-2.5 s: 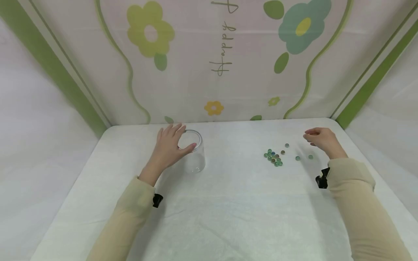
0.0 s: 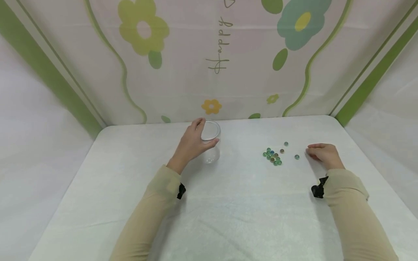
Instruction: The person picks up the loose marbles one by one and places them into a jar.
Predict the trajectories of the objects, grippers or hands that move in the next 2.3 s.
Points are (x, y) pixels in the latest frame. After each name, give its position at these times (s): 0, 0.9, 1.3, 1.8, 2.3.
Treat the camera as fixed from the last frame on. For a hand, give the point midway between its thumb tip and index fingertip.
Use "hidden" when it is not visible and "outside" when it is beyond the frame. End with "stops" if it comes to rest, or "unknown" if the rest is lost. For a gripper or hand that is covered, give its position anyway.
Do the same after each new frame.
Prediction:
green glass marble: (308, 152) (288, 138) (277, 131) (260, 128) (242, 128)
right hand: (309, 150) (291, 134) (280, 127) (263, 124) (243, 124)

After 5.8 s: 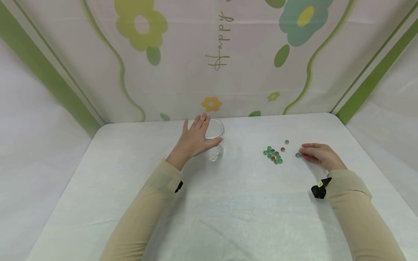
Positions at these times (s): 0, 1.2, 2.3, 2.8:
green glass marble: (298, 154) (297, 154) (288, 134) (275, 128)
right hand: (303, 149) (298, 152) (291, 131) (279, 124)

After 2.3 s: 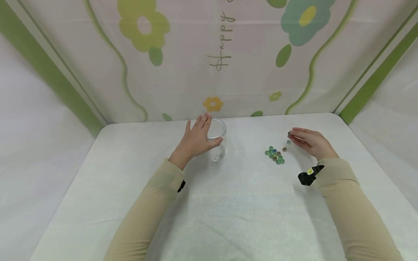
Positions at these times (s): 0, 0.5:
green glass marble: (290, 134) (277, 127)
right hand: (293, 131) (280, 123)

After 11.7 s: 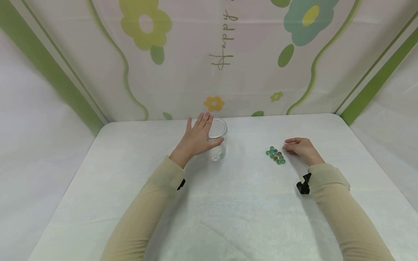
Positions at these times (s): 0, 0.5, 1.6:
brown glass marble: (284, 147) (282, 137) (253, 125)
right hand: (286, 144) (285, 134) (257, 121)

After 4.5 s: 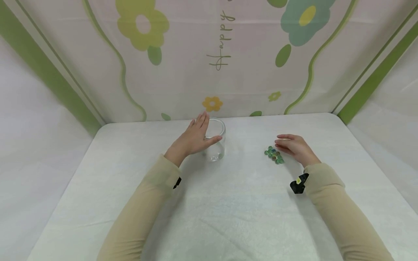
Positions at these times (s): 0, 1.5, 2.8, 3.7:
amber glass marble: (278, 153) (279, 152) (279, 150) (264, 131)
right hand: (279, 139) (278, 149) (280, 146) (267, 126)

